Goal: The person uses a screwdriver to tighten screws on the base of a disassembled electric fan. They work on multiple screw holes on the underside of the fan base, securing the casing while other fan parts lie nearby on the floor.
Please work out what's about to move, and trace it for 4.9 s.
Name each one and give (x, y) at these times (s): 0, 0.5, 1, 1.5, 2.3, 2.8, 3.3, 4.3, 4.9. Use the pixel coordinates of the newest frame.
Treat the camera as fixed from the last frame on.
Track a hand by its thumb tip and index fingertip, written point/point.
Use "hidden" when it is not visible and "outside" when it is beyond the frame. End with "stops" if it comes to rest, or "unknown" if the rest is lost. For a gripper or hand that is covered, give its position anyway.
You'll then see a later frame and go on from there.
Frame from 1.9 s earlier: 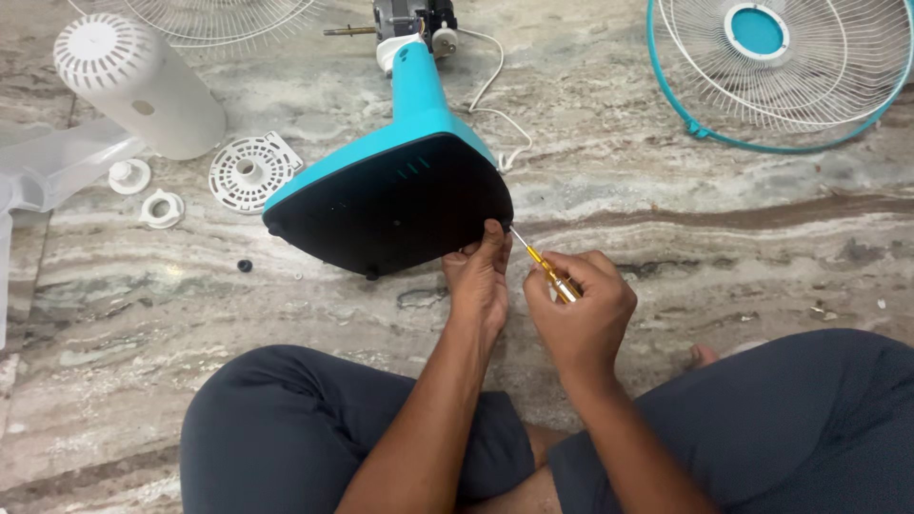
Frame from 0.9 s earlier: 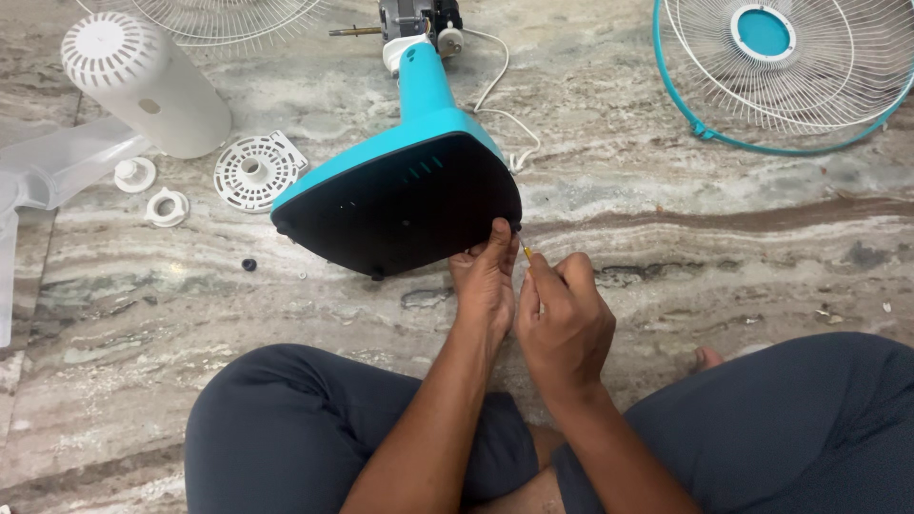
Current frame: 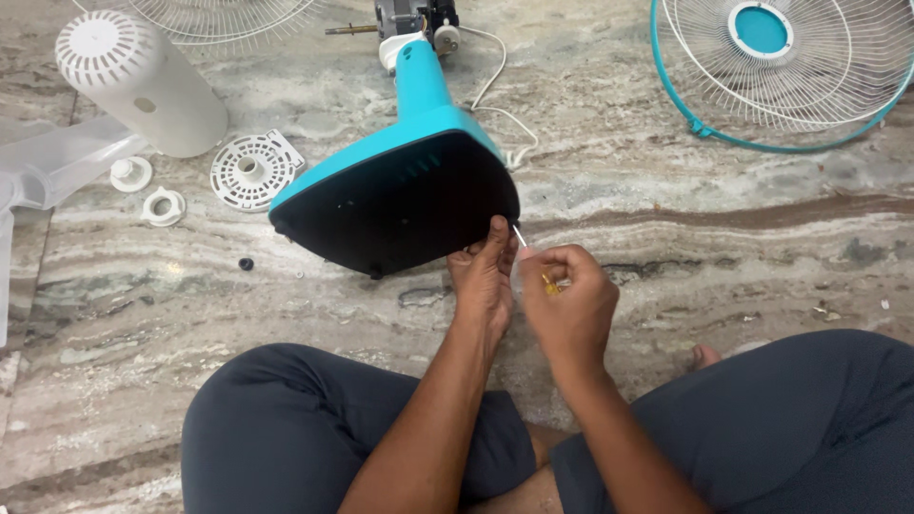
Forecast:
turquoise fan body with black base: (407, 171) (408, 172) (403, 170) (409, 169) (427, 174) (439, 176) (444, 176) (450, 173) (454, 170)
yellow-handled screwdriver: (544, 277) (532, 269) (539, 277) (553, 247) (557, 245) (562, 240) (561, 240) (549, 269) (541, 269)
left hand: (502, 219)/(486, 223) (502, 221)/(480, 226) (496, 217)/(474, 232) (499, 216)/(478, 211) (493, 239)/(498, 232) (493, 234)/(489, 235) (495, 233)/(498, 238) (527, 252)/(512, 256) (516, 205)/(531, 163)
right hand: (526, 254)/(538, 262) (523, 270)/(529, 271) (538, 255)/(521, 271) (533, 247)/(530, 254) (535, 249)/(536, 241) (542, 245)/(544, 238) (540, 247)/(543, 238) (547, 278)/(552, 265) (537, 280)/(543, 268)

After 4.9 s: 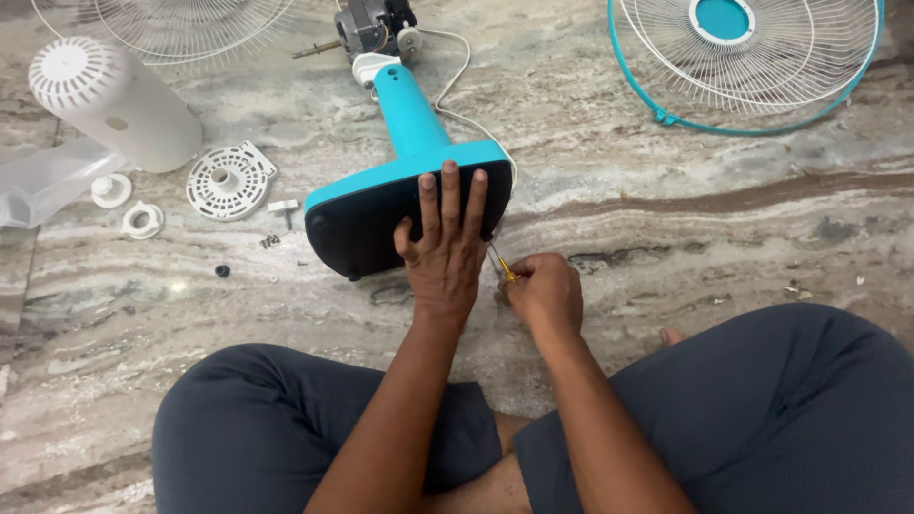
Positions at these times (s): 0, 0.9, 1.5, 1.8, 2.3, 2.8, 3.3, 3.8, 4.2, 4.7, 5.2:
yellow-handled screwdriver: (507, 271) (524, 256) (522, 252) (522, 244) (517, 245) (516, 242) (497, 283) (492, 271) stops
left hand: (472, 210)/(477, 169) (473, 258)/(470, 250) (487, 250)/(488, 247) (484, 237)/(492, 246) (483, 251)/(488, 258) (476, 254)/(470, 257) (475, 255)/(472, 258) (480, 264)/(460, 254) (472, 249)/(463, 170) (466, 246)/(467, 158) (459, 240)/(464, 159)
right hand: (503, 282)/(510, 270) (518, 270)/(522, 253) (512, 262)/(510, 248) (502, 247)/(499, 247) (496, 246)/(494, 247) (493, 244)/(492, 245) (486, 288)/(492, 282) (492, 275)/(488, 280) stops

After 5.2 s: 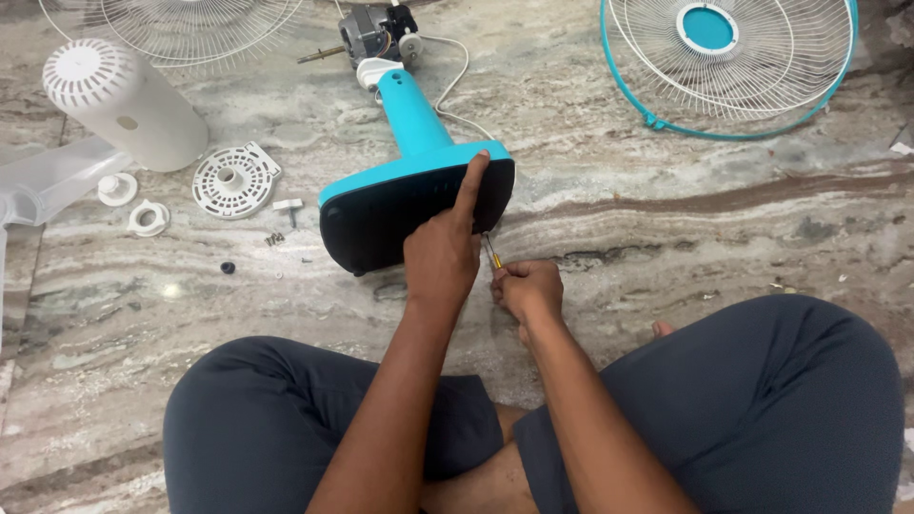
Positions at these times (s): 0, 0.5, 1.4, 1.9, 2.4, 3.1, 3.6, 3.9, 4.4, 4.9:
right hand: (497, 271)/(492, 276) (500, 270)/(492, 276) (493, 272)/(497, 268) (488, 276)/(506, 260) (501, 264)/(506, 247) (493, 262)/(504, 254) (498, 274)/(498, 266) (487, 280)/(497, 267) (486, 253)/(498, 257) (494, 269)/(504, 250)

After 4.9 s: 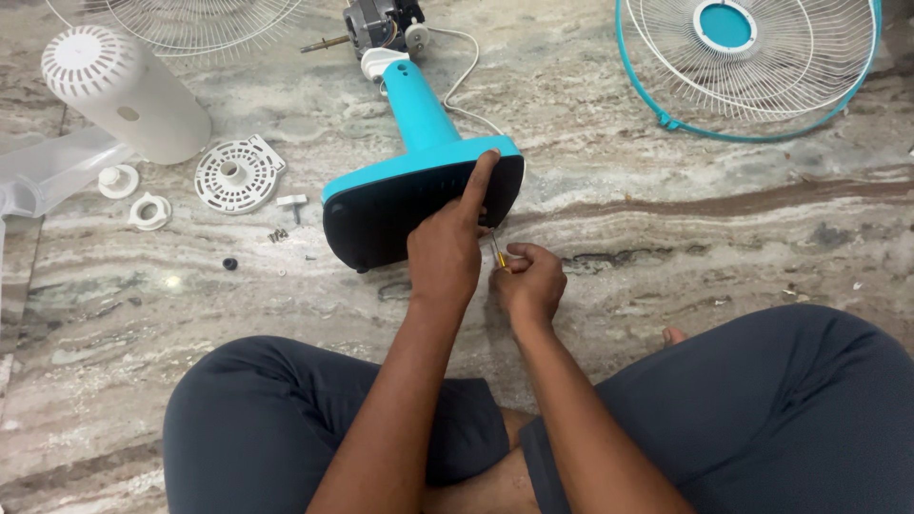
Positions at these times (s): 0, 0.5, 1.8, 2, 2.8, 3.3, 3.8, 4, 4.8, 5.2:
yellow-handled screwdriver: (501, 261) (501, 262) (530, 244) (528, 242) (534, 241) (531, 240) (534, 239) (537, 240) (561, 247) (569, 244)
small black rubber foot: hidden hidden hidden hidden hidden hidden hidden hidden (503, 249) (488, 258)
left hand: (470, 224)/(488, 148) (472, 220)/(487, 151) (471, 228)/(488, 151) (475, 230)/(487, 152) (472, 232)/(488, 152) (469, 231)/(485, 153) (468, 228)/(486, 153) (469, 228)/(484, 154) (505, 259)/(502, 219) (497, 267)/(496, 246)
right hand: (500, 270)/(511, 251) (490, 272)/(502, 256) (489, 241)/(495, 239) (493, 232)/(488, 246) (492, 236)/(495, 235) (494, 238)/(496, 236) (497, 235)/(494, 234) (496, 233)/(497, 233) (515, 255)/(514, 246) (536, 248)/(531, 241)

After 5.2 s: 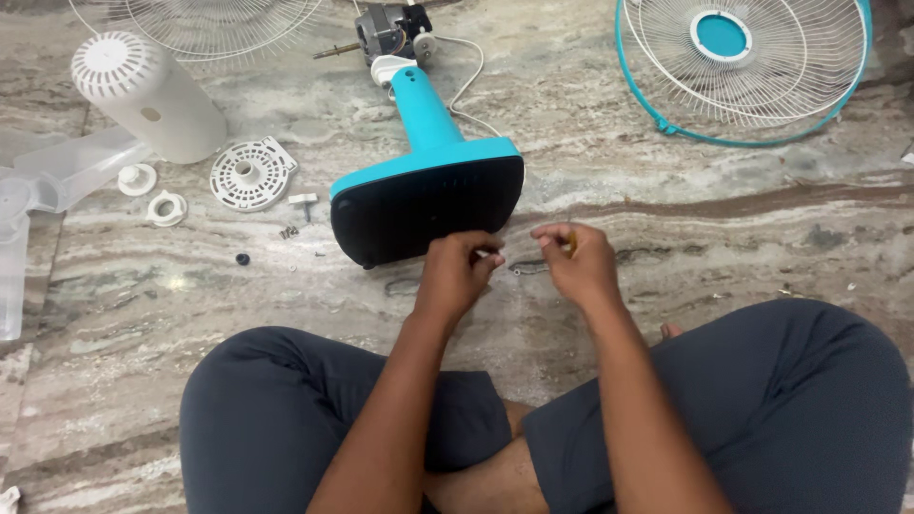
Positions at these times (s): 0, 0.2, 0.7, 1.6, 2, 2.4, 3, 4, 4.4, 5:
yellow-handled screwdriver: (571, 240) (530, 263) (521, 262) (540, 251) (549, 249) (546, 260) (538, 248) (545, 256) stops
left hand: (501, 261)/(501, 241) (498, 276)/(502, 253) (492, 276)/(496, 248) (495, 260)/(491, 235) (496, 257)/(491, 230) (499, 256)/(492, 226) (498, 256)/(492, 227) (496, 261)/(494, 233) (500, 249)/(499, 241) (492, 241)/(488, 239)
right hand: (540, 244)/(535, 237) (519, 268)/(527, 265) (516, 266)/(524, 269) (502, 258)/(501, 255) (507, 250)/(507, 247) (507, 253)/(504, 257) (507, 250)/(508, 254) (511, 250)/(505, 248) (513, 248)/(509, 242) (504, 244)/(501, 242)

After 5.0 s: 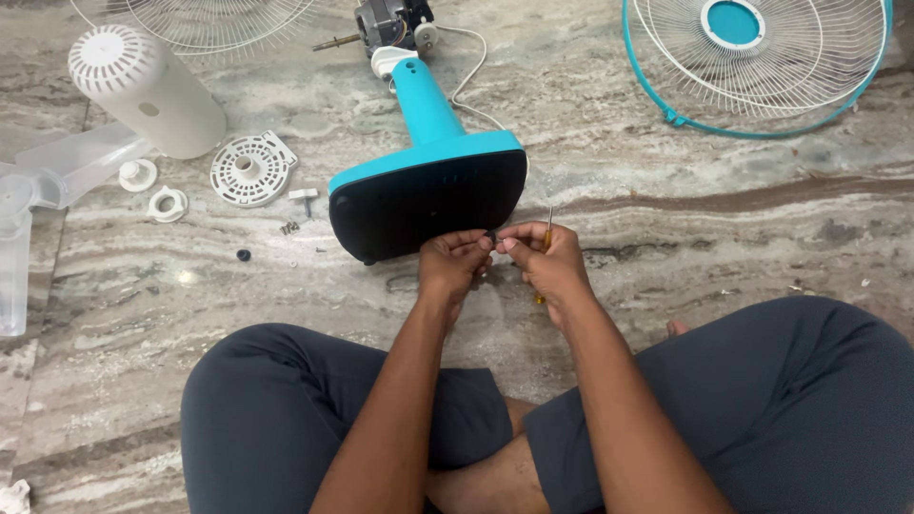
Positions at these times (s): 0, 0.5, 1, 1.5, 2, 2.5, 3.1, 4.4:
yellow-handled screwdriver: (546, 251) (544, 248) (545, 244) (546, 252) (507, 259) (504, 260) (505, 254) (514, 246)
right hand: (504, 241)/(501, 239) (500, 241)/(498, 239) (498, 244)/(499, 232) (505, 245)/(510, 244) (502, 265)/(504, 258) (502, 267)/(500, 263) (510, 259)/(503, 260) (497, 243)/(507, 231)

